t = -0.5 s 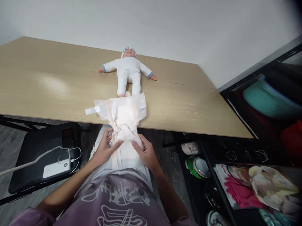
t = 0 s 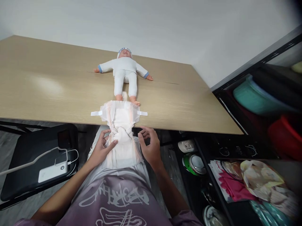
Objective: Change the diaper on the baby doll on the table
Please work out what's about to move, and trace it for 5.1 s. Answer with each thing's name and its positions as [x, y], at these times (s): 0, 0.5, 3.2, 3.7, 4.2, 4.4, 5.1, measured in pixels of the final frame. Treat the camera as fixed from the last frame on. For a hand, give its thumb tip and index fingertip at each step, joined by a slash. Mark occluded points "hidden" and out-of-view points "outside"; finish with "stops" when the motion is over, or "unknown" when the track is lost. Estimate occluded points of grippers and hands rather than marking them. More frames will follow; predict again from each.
white disposable diaper: [121, 132] [123, 131] [124, 90] [124, 90] [124, 89] [124, 88] [125, 73]
left hand: [118, 140]/[112, 132] [117, 140]/[113, 133] [122, 84]/[125, 81] [107, 94]/[119, 93] [117, 100]/[118, 94] [117, 93]/[118, 93] [121, 58]/[116, 64]
right hand: [140, 134]/[139, 129] [115, 118]/[117, 107] unknown

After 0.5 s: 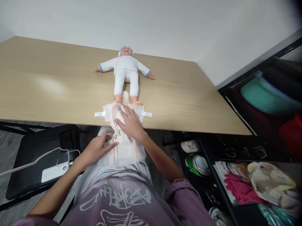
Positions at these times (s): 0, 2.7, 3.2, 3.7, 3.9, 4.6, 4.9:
white disposable diaper: [124, 132] [125, 90] [125, 90] [125, 89] [125, 87] [125, 72] [125, 74]
left hand: [117, 141]/[114, 134] [122, 84]/[125, 80] [108, 94]/[119, 93] [118, 100]/[119, 93] [118, 93]/[118, 92] [121, 57]/[116, 63] [120, 58]/[117, 67]

